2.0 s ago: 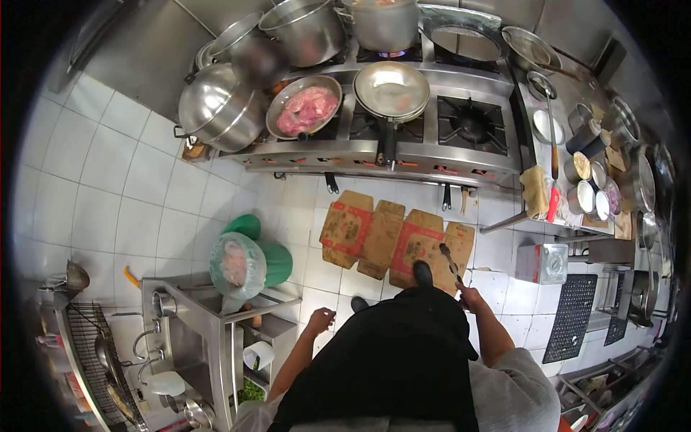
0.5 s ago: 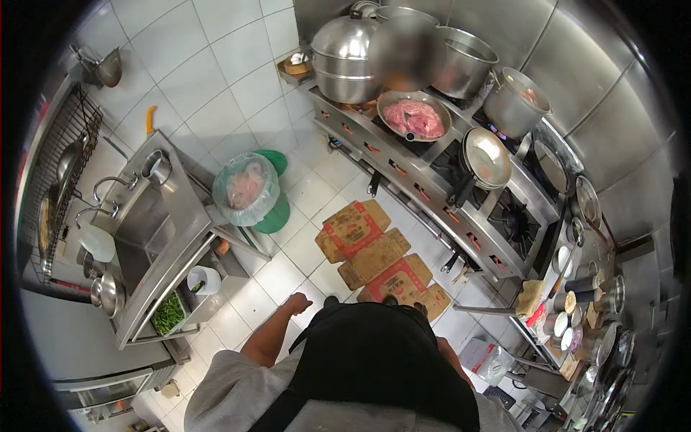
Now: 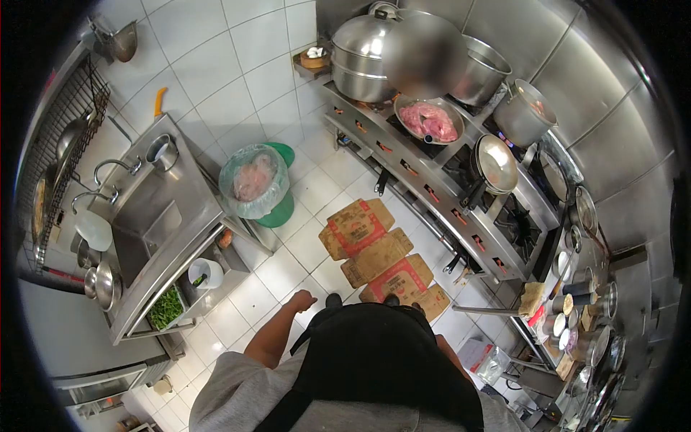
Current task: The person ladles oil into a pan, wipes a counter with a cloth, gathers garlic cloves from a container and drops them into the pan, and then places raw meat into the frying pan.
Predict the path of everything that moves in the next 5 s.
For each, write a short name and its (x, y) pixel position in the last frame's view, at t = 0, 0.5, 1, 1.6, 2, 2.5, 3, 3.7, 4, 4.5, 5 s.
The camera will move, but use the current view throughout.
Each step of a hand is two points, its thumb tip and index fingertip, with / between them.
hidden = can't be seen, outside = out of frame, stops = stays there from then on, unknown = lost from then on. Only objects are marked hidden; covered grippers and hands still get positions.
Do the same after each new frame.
metal tongs with black tips: (419, 309) hidden hidden hidden (413, 320) (420, 333) (422, 335) (436, 340) (450, 334) (467, 339) (485, 345)
left hand: (316, 300)/(308, 306) (304, 308)/(295, 316) (307, 300)/(297, 310) (306, 301)/(299, 309) (306, 300)/(299, 306) (307, 301)/(302, 300) (311, 300)/(308, 299) (407, 263)/(400, 266) (466, 212)/(452, 212) (486, 198)/(474, 203) (498, 204)/(494, 206)
right hand: (425, 342)/(427, 345) (419, 342)/(421, 345) (417, 342)/(418, 346) (416, 344)/(417, 347) (416, 346)/(419, 349) (415, 342)/(420, 352) (419, 346)/(422, 355) (432, 349)/(431, 364) (445, 348)/(442, 359) (453, 375)/(447, 387) (479, 355)/(473, 367)

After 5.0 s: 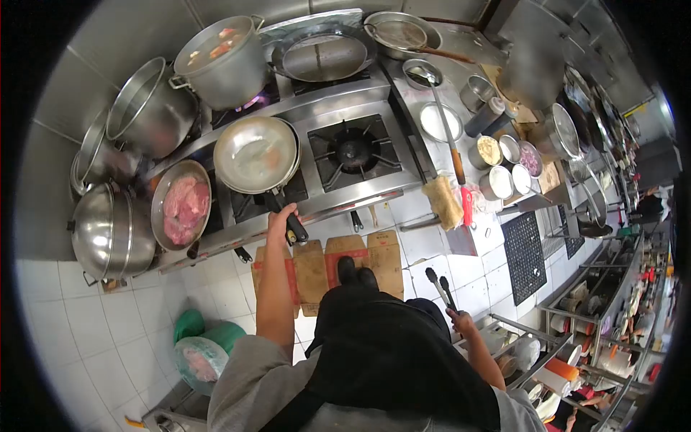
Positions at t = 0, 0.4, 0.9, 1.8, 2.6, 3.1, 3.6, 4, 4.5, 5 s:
metal tongs with black tips: (444, 294) (448, 298) (458, 259) (420, 226) hidden hidden hidden hidden hidden hidden
stacked empty frying pans with black handles: (257, 154) (311, 151) (353, 131) (348, 132) (348, 132) hidden hidden hidden hidden hidden
left hand: (294, 207)/(295, 211) (331, 223)/(327, 223) (374, 193)/(374, 199) (348, 345)/(337, 347) (343, 418)/(343, 417) outside outside outside outside outside
right hand: (447, 311)/(453, 322) (450, 319)/(455, 327) (469, 290)/(471, 292) (433, 209)/(420, 214) (334, 322)/(337, 321) (261, 423)/(263, 420) outside outside outside outside

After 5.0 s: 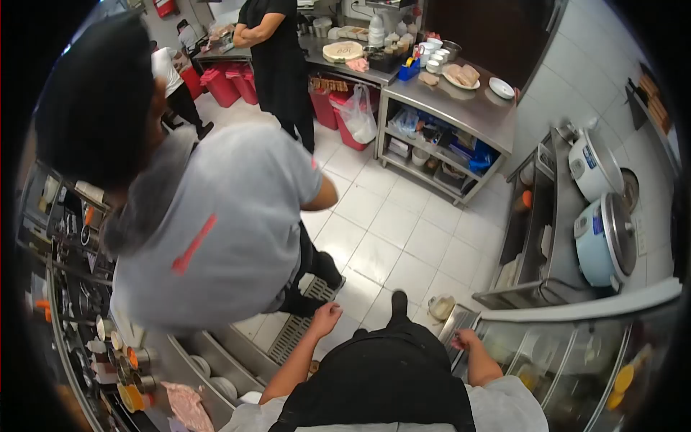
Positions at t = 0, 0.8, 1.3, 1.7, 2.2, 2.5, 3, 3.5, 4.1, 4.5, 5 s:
left hand: (340, 313)/(336, 308) (334, 199)/(338, 208) (274, 166)/(282, 170) (232, 140)/(237, 147) (201, 120)/(201, 126) (191, 124)/(190, 131) (174, 129)/(173, 133) (170, 94)/(171, 96) (177, 86)/(177, 89) (180, 76)/(179, 78) (199, 55)/(199, 57)
right hand: (454, 329)/(453, 333) (335, 136)/(337, 139) (352, 130)/(348, 133) (203, 112)/(204, 116) (219, 97)/(221, 100) (200, 94)/(202, 97) (207, 74)/(208, 78) (192, 56)/(194, 56) (191, 60)/(195, 56) (183, 63)/(188, 66) (183, 57)/(187, 59)

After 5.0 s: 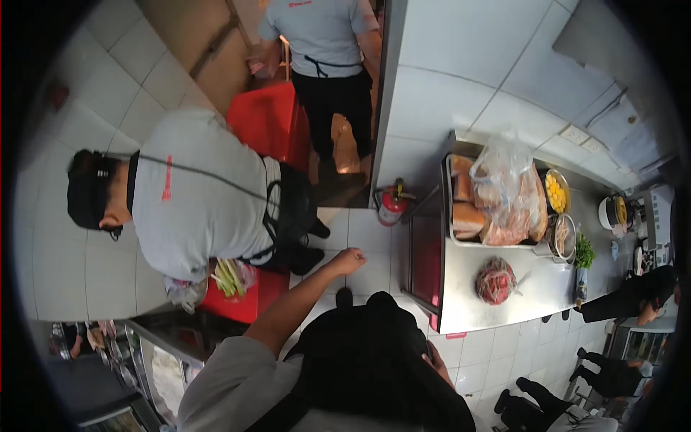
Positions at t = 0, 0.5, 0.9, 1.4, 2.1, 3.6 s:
left hand: (366, 260)/(361, 260) (357, 217)/(350, 214) (359, 172)/(356, 170) (326, 129)/(324, 132) (306, 100)/(302, 102) (339, 7)/(337, 10)
right hand: (422, 355)/(430, 342) (422, 269)/(427, 267) (421, 217)/(424, 220) (378, 138)/(382, 145) (370, 110)/(370, 116) (386, 20)/(386, 22)

